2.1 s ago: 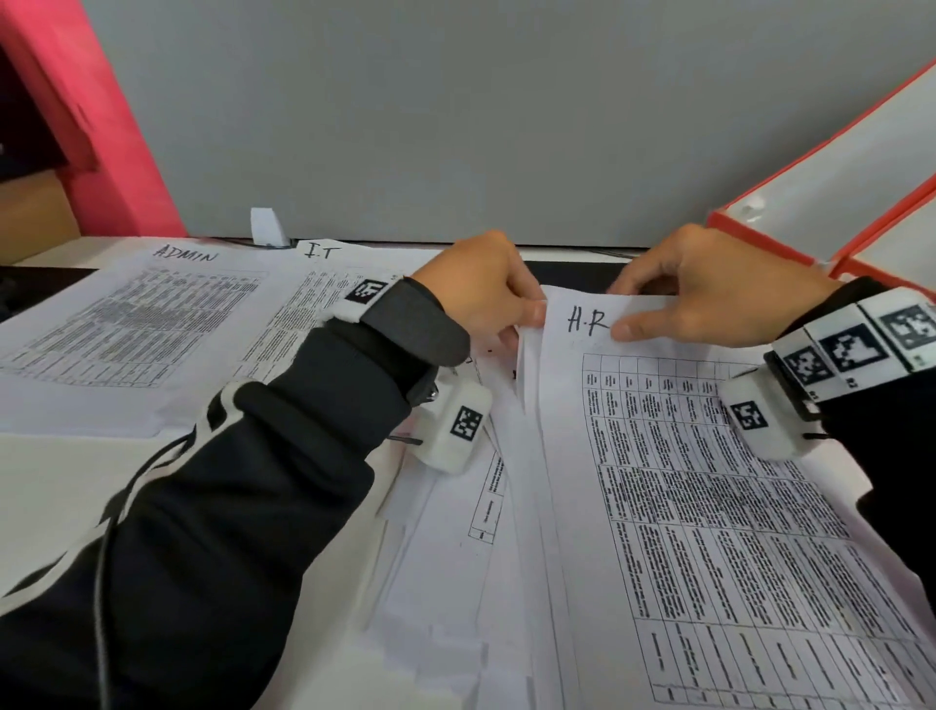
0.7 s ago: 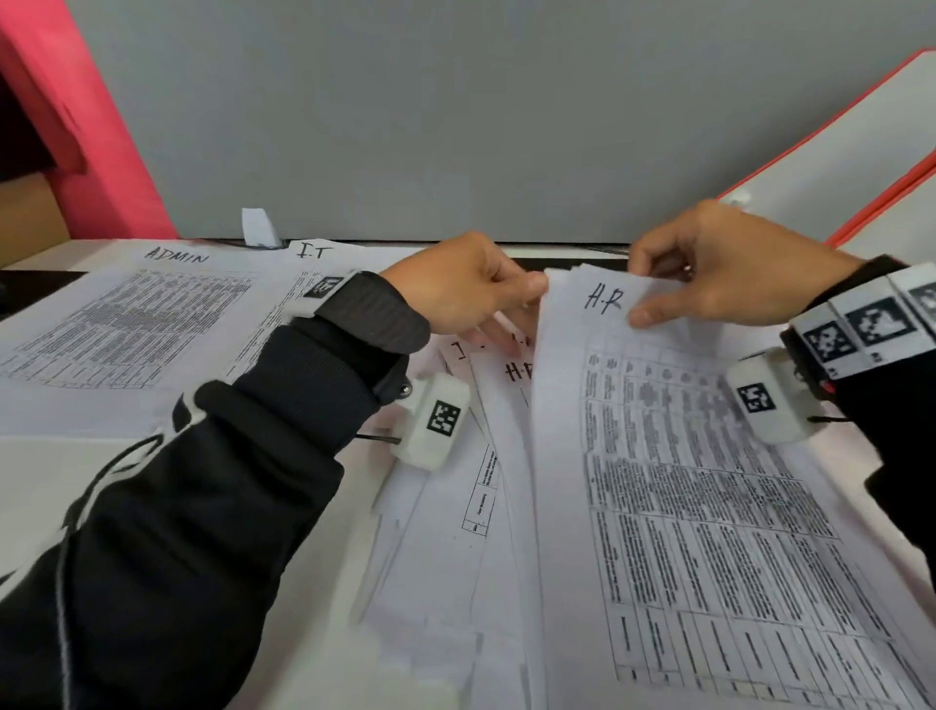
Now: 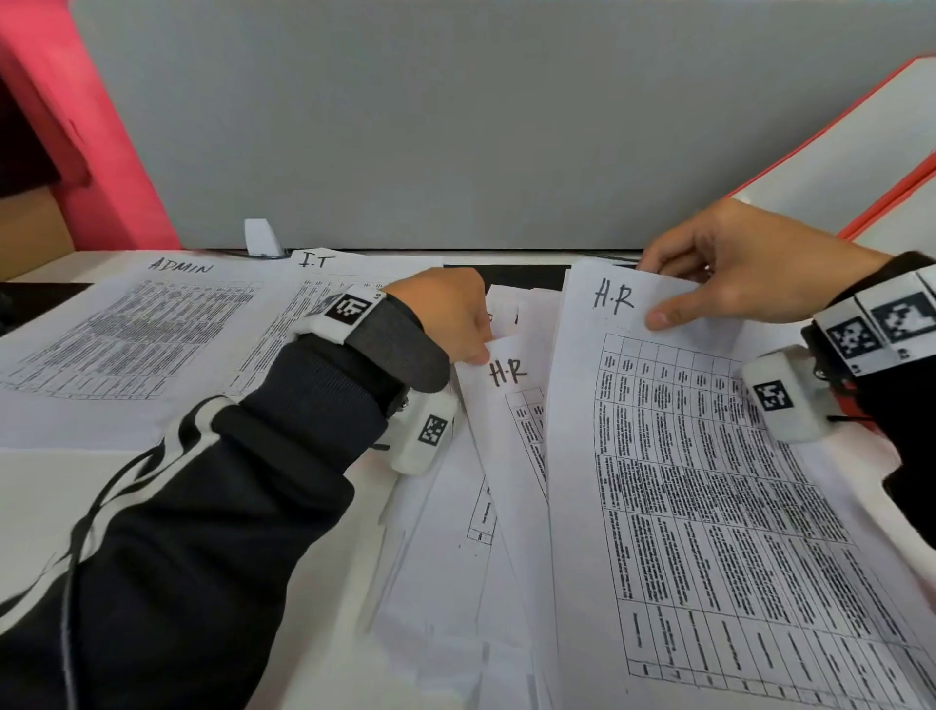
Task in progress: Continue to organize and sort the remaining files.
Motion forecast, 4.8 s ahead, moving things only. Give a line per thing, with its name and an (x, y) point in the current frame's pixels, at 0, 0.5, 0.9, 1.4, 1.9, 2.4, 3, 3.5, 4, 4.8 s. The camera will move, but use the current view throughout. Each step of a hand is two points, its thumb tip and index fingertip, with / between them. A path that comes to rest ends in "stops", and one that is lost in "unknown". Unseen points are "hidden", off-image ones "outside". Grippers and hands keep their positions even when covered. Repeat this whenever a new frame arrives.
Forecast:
stack of printed sheets marked HR: (717, 483) (714, 489) (709, 502) (713, 487) (703, 499) (720, 489) (714, 489) (702, 498) (711, 488) (700, 504)
left hand: (484, 346)/(484, 334) (504, 320)/(498, 308) (558, 281)/(535, 316) (505, 365)/(485, 336) (579, 252)/(581, 296) (516, 372)/(498, 319) (506, 315)/(476, 279) (485, 301)/(478, 289) (557, 243)/(544, 293) (527, 326)/(513, 319)
right hand: (647, 327)/(635, 306) (642, 330)/(630, 320) (624, 332)/(613, 288) (646, 327)/(622, 307) (633, 340)/(621, 294) (661, 323)/(630, 296) (644, 327)/(617, 304) (613, 340)/(591, 320) (644, 317)/(633, 267) (622, 329)/(597, 308)

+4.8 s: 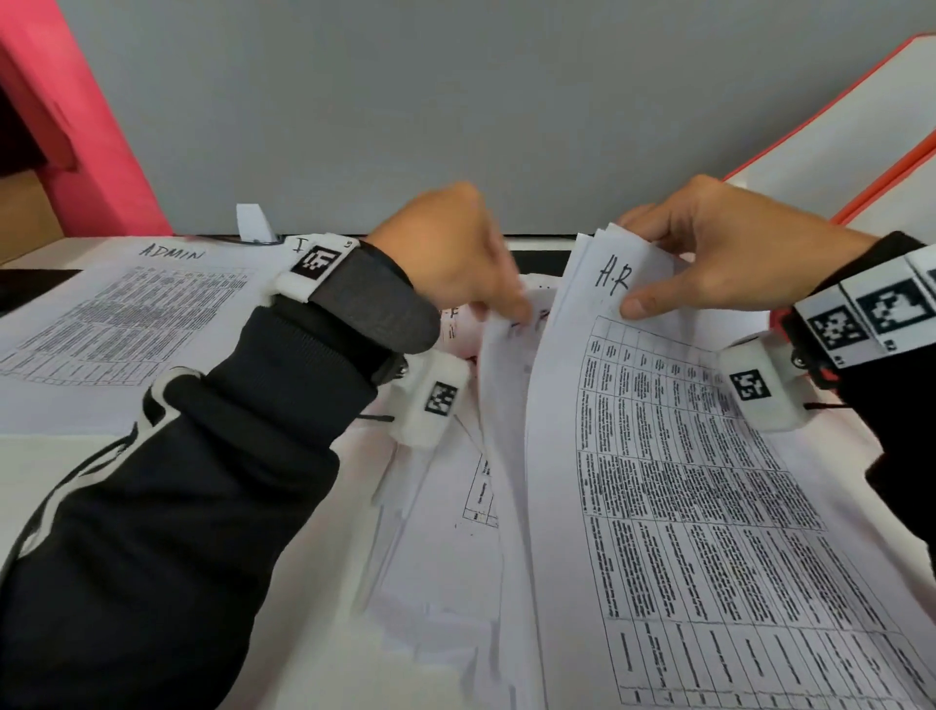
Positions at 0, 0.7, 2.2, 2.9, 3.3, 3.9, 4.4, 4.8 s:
stack of printed sheets marked HR: (695, 483) (746, 472) (721, 483) hidden hidden hidden (641, 184) (615, 214)
left hand: (524, 308)/(510, 302) (520, 363)/(483, 327) (484, 329)/(462, 297) unknown
right hand: (619, 311)/(593, 289) (698, 296)/(668, 266) (643, 306)/(621, 292) unknown

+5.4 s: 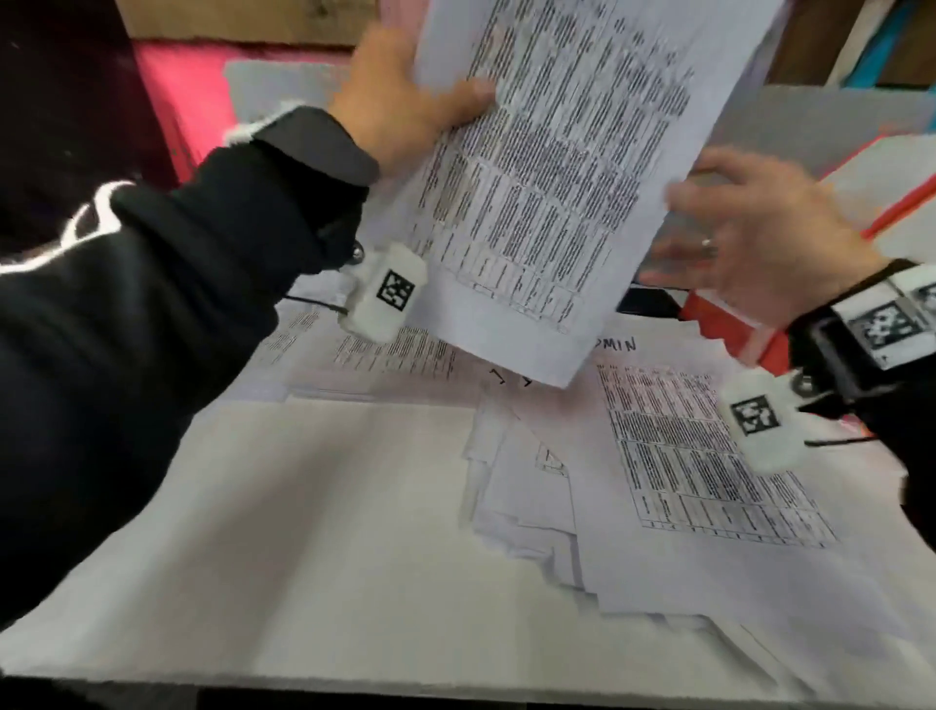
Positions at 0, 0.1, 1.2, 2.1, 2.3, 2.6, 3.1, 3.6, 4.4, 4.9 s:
stack of printed sheets marked HR: (548, 168) (544, 180) (540, 154) outside outside outside outside outside outside outside
left hand: (492, 74)/(470, 67) (473, 122)/(438, 79) (566, 285)/(517, 257) outside outside outside outside outside outside outside
right hand: (653, 206)/(647, 178) (612, 228)/(608, 182) (538, 244)/(524, 199) (592, 388)/(594, 370) stops

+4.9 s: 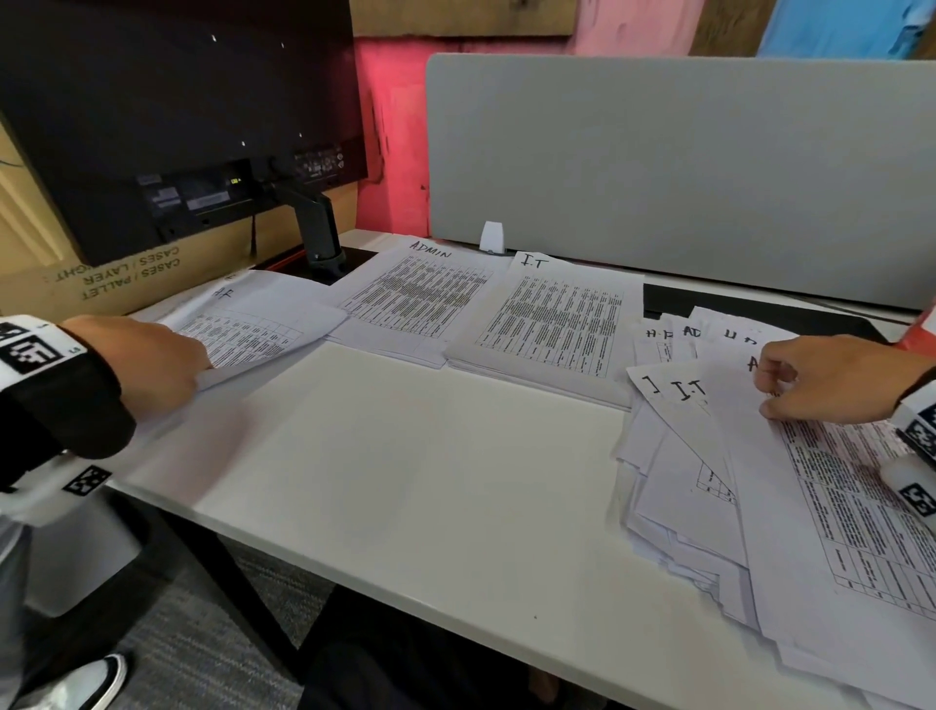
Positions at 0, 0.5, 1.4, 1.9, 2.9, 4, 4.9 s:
stack of printed sheets marked HR: (205, 344) (195, 336) (191, 338) (189, 327) (215, 323) (408, 275) (408, 275)
stack of printed sheets marked ADMIN: (863, 490) (863, 490) (863, 490) (863, 490) (863, 490) (863, 490) outside
left hand: (195, 372)/(200, 367) (170, 369)/(184, 360) (159, 375)/(184, 381) (180, 355)/(209, 339) (252, 361)/(240, 327) (691, 391)/(675, 347) (750, 393)/(731, 370)
right hand: (759, 412)/(765, 396) (755, 412)/(764, 395) (755, 410)/(761, 394) (758, 410)/(764, 395) (763, 410)/(767, 394) (794, 363)/(809, 339) outside

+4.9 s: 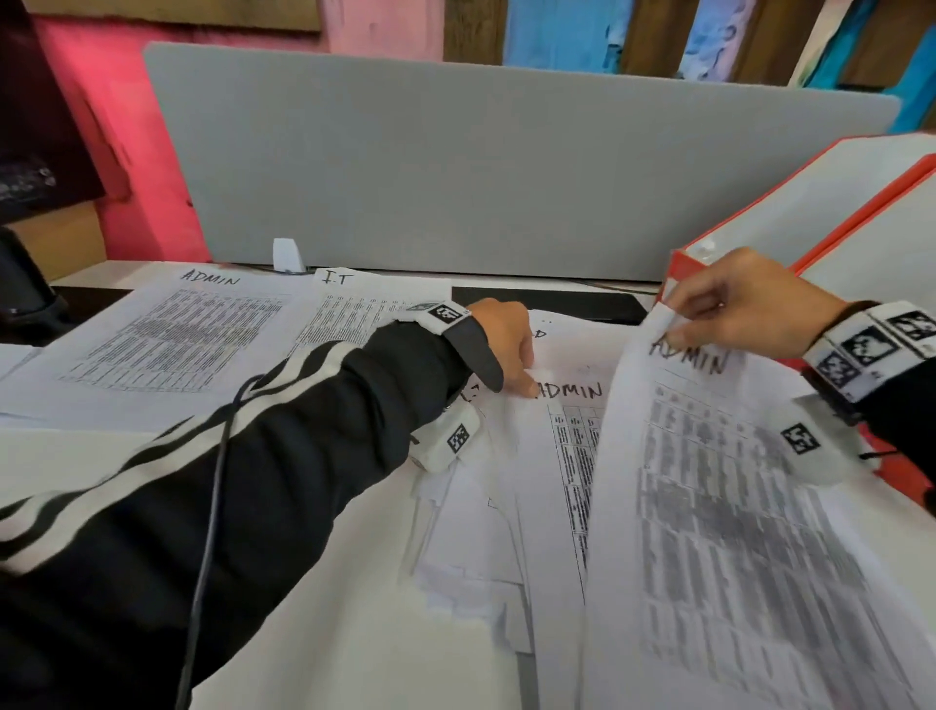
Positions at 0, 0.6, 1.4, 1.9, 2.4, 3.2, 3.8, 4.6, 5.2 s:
stack of printed sheets marked ADMIN: (739, 527) (732, 540) (713, 547) (697, 559) (734, 559) (685, 549) (725, 544) (737, 543) (733, 523)
left hand: (538, 389)/(524, 367) (564, 344)/(539, 363) (523, 355)/(505, 323) (568, 341)/(558, 335) (517, 385)/(497, 363) (543, 342)/(550, 344) (511, 393)/(493, 371) (562, 365)/(524, 368) (523, 374)/(495, 356)
right hand: (673, 346)/(663, 337) (624, 365)/(614, 330) (618, 368)/(619, 360) (592, 372)/(589, 359) (632, 378)/(622, 356) (586, 362)/(580, 349) (654, 356)/(648, 346) (646, 346)/(641, 335) (659, 341)/(640, 333)

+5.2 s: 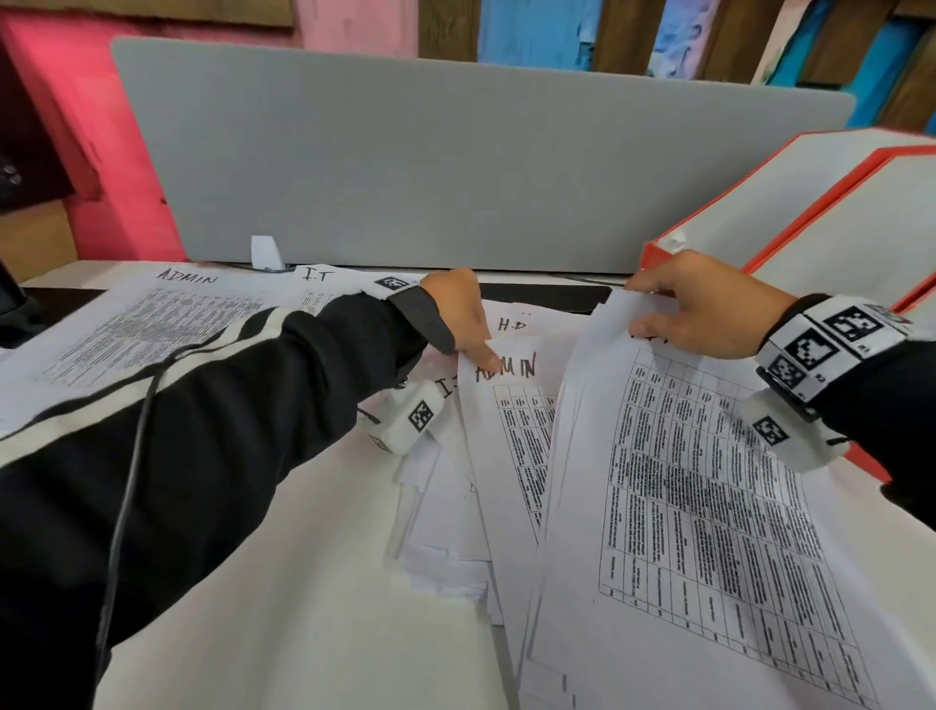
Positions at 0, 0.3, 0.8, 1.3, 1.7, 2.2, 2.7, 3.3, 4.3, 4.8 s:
stack of printed sheets marked ADMIN: (702, 498) (706, 498) (665, 415) (622, 203) (585, 292) (583, 298) (561, 179) (150, 300) (159, 338) (136, 313)
left hand: (503, 364)/(476, 347) (500, 342)/(480, 332) (616, 261)/(591, 270) (454, 175)/(447, 160) (487, 272)/(475, 240) (477, 295)/(452, 257) (512, 129)/(455, 82) (120, 291)/(44, 296) (124, 345)/(93, 321) (422, 349)/(370, 350)
right hand: (632, 328)/(614, 321) (635, 327)/(624, 320) (663, 233)/(649, 212) (826, 87)/(841, 92) (707, 287)/(712, 250) (686, 312)/(700, 272) (702, 127)/(709, 93) (657, 460)/(628, 418) (638, 478)/(629, 431) (549, 402)/(538, 369)

